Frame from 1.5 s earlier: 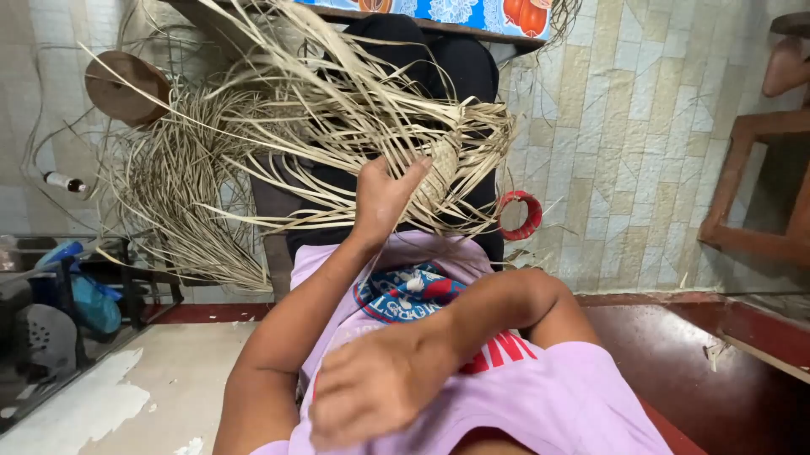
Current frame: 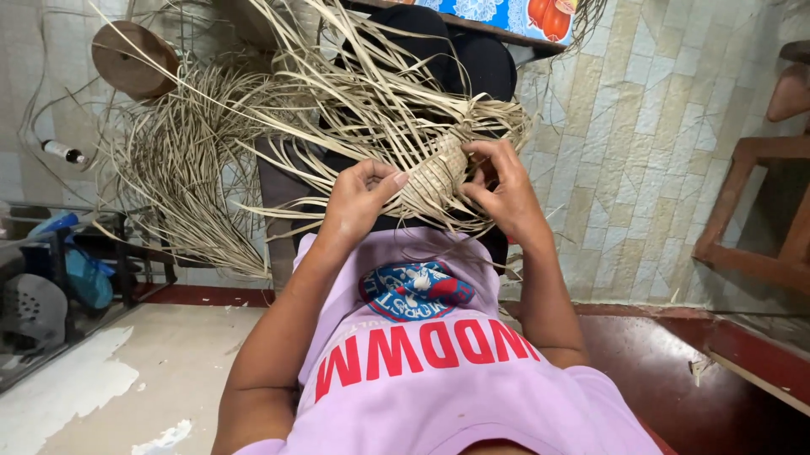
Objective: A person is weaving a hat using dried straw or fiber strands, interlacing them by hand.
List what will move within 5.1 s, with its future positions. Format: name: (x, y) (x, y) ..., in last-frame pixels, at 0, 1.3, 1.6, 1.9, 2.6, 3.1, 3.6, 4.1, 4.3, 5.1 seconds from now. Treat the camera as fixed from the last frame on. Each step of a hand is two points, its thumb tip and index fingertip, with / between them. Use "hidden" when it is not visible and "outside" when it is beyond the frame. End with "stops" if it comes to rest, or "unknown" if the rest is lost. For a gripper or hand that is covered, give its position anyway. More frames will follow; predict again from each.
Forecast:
left hand: (404, 177)/(398, 174) (403, 181)/(405, 180) (406, 179)/(408, 186) (384, 168)/(388, 171) (402, 182)/(406, 178) (404, 186)/(409, 181) (411, 184)/(414, 178) (407, 178)/(407, 167) (415, 177)/(416, 175) (412, 179)/(413, 171)
right hand: (457, 188)/(467, 145) (531, 198)/(520, 193) outside outside (406, 198)/(403, 177) (418, 195)/(414, 193) (408, 195)/(405, 184) (415, 187)/(415, 185) (421, 204)/(418, 196) (417, 171)/(427, 172)

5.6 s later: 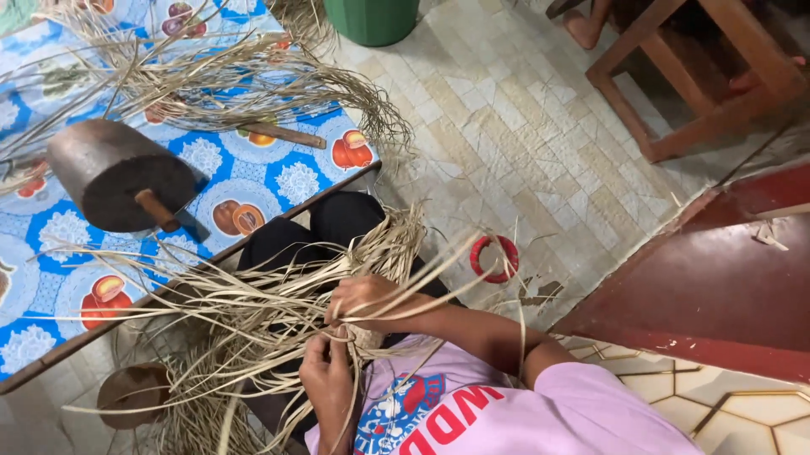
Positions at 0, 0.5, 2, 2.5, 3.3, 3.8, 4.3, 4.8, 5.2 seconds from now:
left hand: (340, 331)/(346, 339) (337, 326)/(338, 322) (342, 317)/(328, 348) (346, 313)/(344, 310) (341, 314)/(334, 326) (345, 310)/(334, 334) (347, 309)/(343, 300) (339, 307)/(337, 322) (338, 307)/(327, 320)
right hand: (330, 319)/(333, 322) (348, 323)/(348, 331) (351, 317)/(359, 322) (344, 303)/(340, 308) (354, 310)/(361, 314) (368, 292)/(355, 305) (347, 295)/(345, 291) (361, 355)/(342, 300) (345, 307)/(344, 299)

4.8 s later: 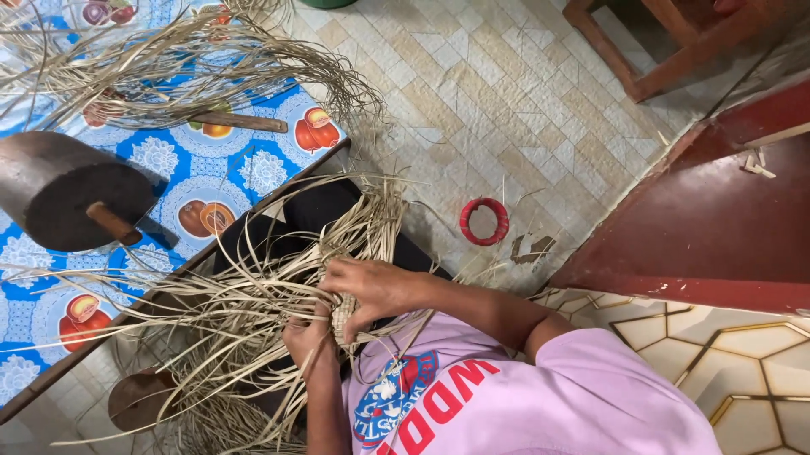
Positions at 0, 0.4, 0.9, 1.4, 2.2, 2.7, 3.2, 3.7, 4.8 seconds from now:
partly woven straw hat with long loose strands: (347, 306) (349, 307) (351, 309) (348, 308) (338, 303) (323, 293) (309, 306) (326, 301) (326, 303)
left hand: (322, 299)/(323, 313) (320, 299)/(312, 313) (325, 295)/(330, 305) (328, 302)/(333, 304) (323, 300)/(318, 340) (285, 291)/(281, 303) (167, 346)/(217, 344) (317, 295)/(322, 287) (326, 292)/(322, 290)
right hand: (349, 345)/(324, 292) (326, 299)/(325, 291) (338, 309)/(343, 303) (329, 355)/(329, 320) (492, 154)/(577, 122) (340, 337)/(317, 301) (338, 329)/(322, 300) (341, 316)/(337, 308) (299, 309)/(308, 301)

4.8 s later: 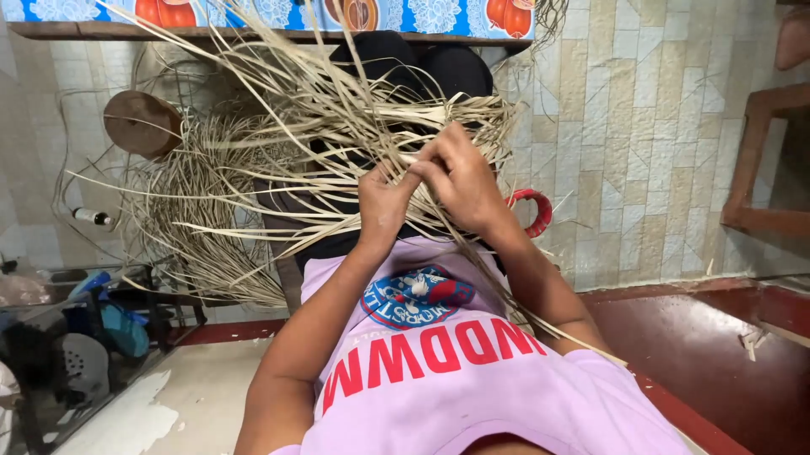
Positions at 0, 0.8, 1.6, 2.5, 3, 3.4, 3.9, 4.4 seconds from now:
partly woven straw hat with long loose strands: (424, 174) (424, 162) (415, 179) (416, 192) (414, 193) stops
left hand: (424, 165)/(419, 160) (416, 152)/(414, 180) (390, 173)/(385, 172) (384, 183)/(387, 185) (393, 187)/(399, 187) (400, 188)/(405, 188) (379, 183)/(383, 189) (387, 188)/(391, 188)
right hand: (410, 161)/(421, 161) (379, 236)/(390, 178) (397, 205)/(417, 163) (428, 173)/(426, 164) (427, 196)/(412, 157) (405, 193)/(400, 189) (659, 104)/(663, 117) (401, 196)/(394, 175)

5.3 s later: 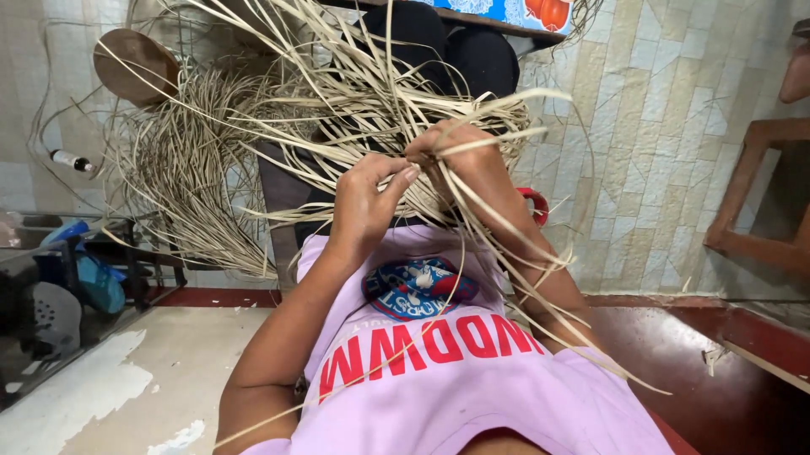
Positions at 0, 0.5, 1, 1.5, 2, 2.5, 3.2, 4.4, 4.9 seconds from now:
left hand: (413, 172)/(415, 163) (412, 165)/(417, 160) (418, 165)/(419, 158) (416, 170)/(420, 165) (422, 161)/(421, 158) (420, 161)/(423, 152) (417, 164)/(426, 155) (429, 166)/(428, 172) (432, 164)/(435, 154)
right hand: (408, 158)/(410, 155) (427, 184)/(422, 180) (419, 173)/(427, 167) (425, 161)/(423, 154) (435, 179)/(431, 173) (431, 157)/(436, 162) (442, 171)/(424, 158) (460, 191)/(449, 174) (443, 140)/(448, 137)

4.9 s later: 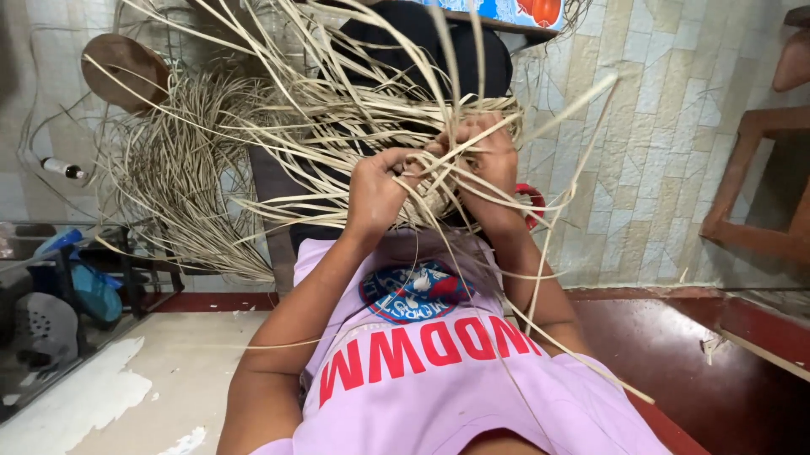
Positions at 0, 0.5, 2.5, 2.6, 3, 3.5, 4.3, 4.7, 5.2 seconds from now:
partly woven straw hat with long loose strands: (429, 185) (430, 186) (432, 176) (430, 175) (425, 165) (420, 174) (425, 173) stops
left hand: (427, 164)/(429, 154) (421, 167)/(423, 159) (403, 158)/(413, 146) (412, 157)/(417, 146) (412, 124)/(401, 129) (181, 26)/(224, 57) (380, 181)/(375, 192) (413, 176)/(404, 178) (420, 170)/(415, 163)
right hand: (437, 139)/(442, 136) (419, 158)/(422, 145) unknown

